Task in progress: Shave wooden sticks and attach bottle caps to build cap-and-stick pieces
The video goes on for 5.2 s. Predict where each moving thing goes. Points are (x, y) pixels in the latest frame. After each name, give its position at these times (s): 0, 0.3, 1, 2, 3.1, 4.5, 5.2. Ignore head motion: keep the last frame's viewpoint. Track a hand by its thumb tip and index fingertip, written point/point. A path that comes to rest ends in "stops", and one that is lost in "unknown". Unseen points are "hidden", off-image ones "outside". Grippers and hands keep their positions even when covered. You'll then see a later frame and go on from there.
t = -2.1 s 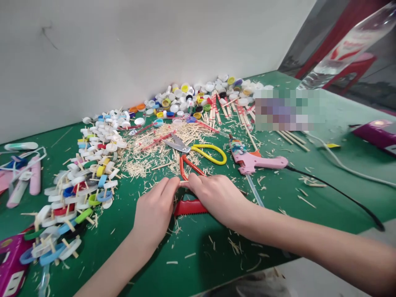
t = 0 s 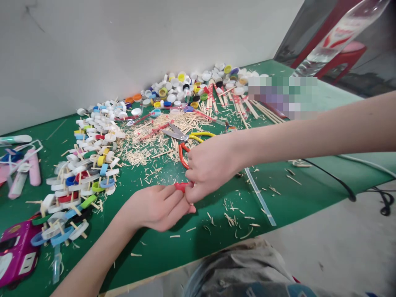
short wooden stick: (173, 168) (170, 163) (189, 238) (160, 153) (155, 151) (154, 151) hidden
scissors with yellow and red handles: (187, 139) (187, 139) (187, 139) (191, 139) (197, 137) (189, 154) (192, 158)
left hand: (190, 204)/(179, 203) (167, 168)/(167, 168) (196, 221)/(184, 260) (160, 154)/(160, 157) (151, 147)/(158, 154) (153, 151)/(161, 159) (160, 156)/(161, 160)
right hand: (197, 179)/(192, 185) (191, 152)/(185, 157) (228, 150)/(229, 153) (193, 153)/(200, 140) (185, 153)/(202, 143) (184, 178)/(192, 160) (183, 167)/(198, 166)

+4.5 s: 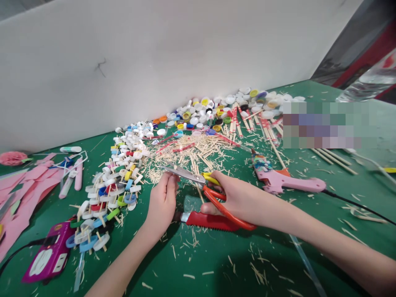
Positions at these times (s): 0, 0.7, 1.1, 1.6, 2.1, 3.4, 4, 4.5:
short wooden stick: (173, 176) hidden hidden hidden (179, 182) (169, 177) (173, 183) (176, 183)
scissors with yellow and red handles: (207, 182) (210, 187) (209, 187) (213, 189) (219, 180) (207, 170) stops
red utility knife: (207, 220) (207, 220) (207, 220) (207, 220) (207, 220) (200, 228) (197, 206) (203, 197)
left hand: (173, 177)/(179, 184) (178, 184)/(179, 187) (183, 189)/(184, 193) (183, 189)/(185, 193) (179, 184)/(181, 192) (172, 176)/(176, 180) (175, 178)/(173, 182) (177, 181)/(175, 188)
right hand: (201, 210)/(210, 189) (200, 198)/(217, 198) (200, 200)/(216, 196) (208, 198)/(223, 198) (210, 187)/(232, 191) (202, 240)/(202, 223) (210, 209)/(195, 199) (221, 201)/(190, 193)

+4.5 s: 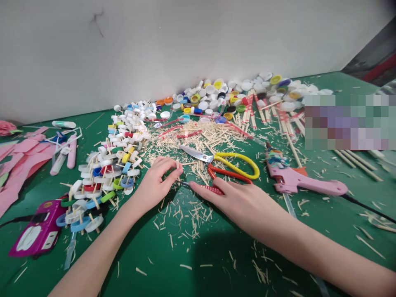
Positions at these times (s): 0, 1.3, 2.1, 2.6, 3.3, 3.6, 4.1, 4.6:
red utility knife: (209, 189) (205, 187) (205, 187) (203, 187) (202, 188) (202, 190) (201, 187) (199, 187)
left hand: (181, 169)/(178, 176) (179, 163)/(178, 172) stops
right hand: (228, 195)/(194, 183) (223, 196)/(187, 180) (221, 199)/(189, 180) (218, 200)/(187, 183) (221, 200)/(186, 182) (215, 200)/(187, 184) (212, 195)/(191, 179) (205, 197)/(187, 182)

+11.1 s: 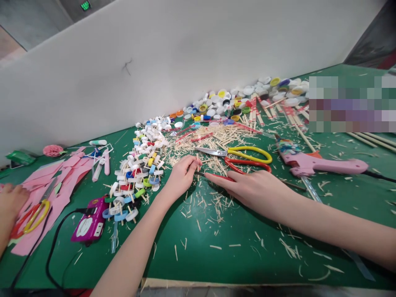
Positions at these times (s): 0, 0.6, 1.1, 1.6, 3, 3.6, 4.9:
red utility knife: (219, 177) (221, 179) (222, 185) (222, 178) (223, 185) (221, 179) (221, 177)
left hand: (197, 160)/(200, 168) (199, 162)/(202, 169) (199, 160)/(201, 168) (198, 159)/(201, 165) (197, 159)/(199, 158) (197, 160)/(200, 165) (200, 158)/(198, 166)
right hand: (232, 184)/(208, 174) (230, 188)/(208, 177) (235, 195)/(210, 183) (231, 187)/(208, 174) (229, 192)/(210, 182) (237, 184)/(209, 176) (229, 186)/(208, 175)

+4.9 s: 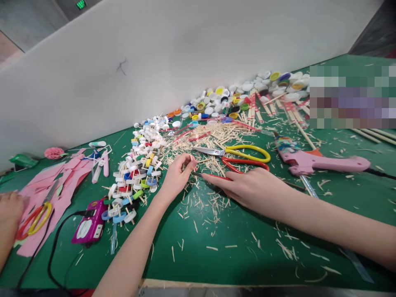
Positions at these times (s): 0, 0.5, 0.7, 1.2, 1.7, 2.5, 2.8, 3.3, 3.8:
right hand: (226, 186)/(205, 176) (226, 186)/(204, 176) (226, 188)/(205, 178) (226, 195)/(207, 183) (226, 186)/(203, 176) (227, 193)/(207, 183) (227, 186)/(207, 176) (225, 185)/(210, 167) (228, 183)/(211, 174)

